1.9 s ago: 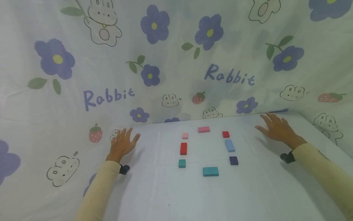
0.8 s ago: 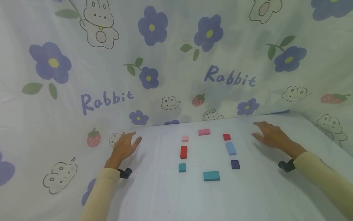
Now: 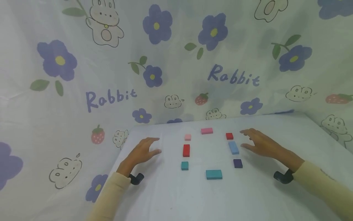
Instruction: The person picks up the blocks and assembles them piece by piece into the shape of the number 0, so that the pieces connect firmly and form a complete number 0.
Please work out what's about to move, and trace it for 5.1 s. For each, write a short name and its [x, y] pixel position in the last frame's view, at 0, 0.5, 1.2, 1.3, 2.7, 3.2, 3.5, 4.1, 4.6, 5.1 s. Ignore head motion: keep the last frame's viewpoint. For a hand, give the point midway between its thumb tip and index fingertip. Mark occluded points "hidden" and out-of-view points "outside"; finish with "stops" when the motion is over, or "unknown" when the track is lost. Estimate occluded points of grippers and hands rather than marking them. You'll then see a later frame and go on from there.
small teal square block: [185, 166] [185, 166] [185, 166] [185, 166] [194, 166] [197, 168] stops
left hand: [153, 146] [164, 155] [175, 164] [176, 165] [187, 168] [190, 171] stops
right hand: [237, 141] [228, 150] [217, 168] [215, 170] [211, 175] stops

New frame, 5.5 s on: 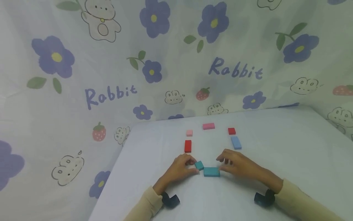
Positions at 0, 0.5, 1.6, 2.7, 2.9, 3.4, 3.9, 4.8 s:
dark purple square block: [240, 158] [240, 158] [240, 159] [232, 157] [227, 159] [224, 163] stops
right hand: [213, 166] [235, 154] [238, 161] [230, 160] [226, 162] [221, 166] stops

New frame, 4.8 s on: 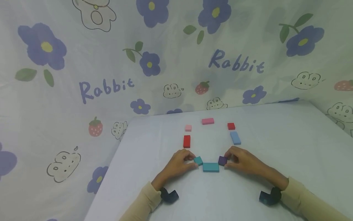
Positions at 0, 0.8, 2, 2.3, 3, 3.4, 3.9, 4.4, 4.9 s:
right hand: [220, 164] [219, 163] [228, 146] [236, 139] [234, 138] [232, 139] [232, 140] [231, 139] [225, 140]

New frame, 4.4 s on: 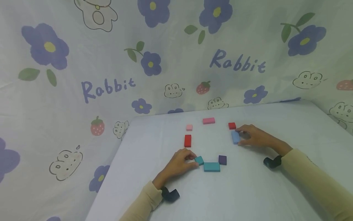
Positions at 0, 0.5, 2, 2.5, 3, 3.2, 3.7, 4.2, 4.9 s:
light blue rectangular block: [236, 138] [231, 139] [220, 147] stops
right hand: [232, 138] [226, 140] [217, 148] stops

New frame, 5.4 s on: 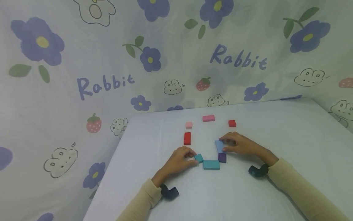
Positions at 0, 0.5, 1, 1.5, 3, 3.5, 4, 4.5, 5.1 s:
red rectangular block: [188, 138] [188, 138] [188, 138] [188, 138] [188, 140] [192, 143] [195, 145] stops
left hand: [191, 160] [190, 158] [177, 143] [177, 137] [180, 141] [184, 145] [187, 146] stops

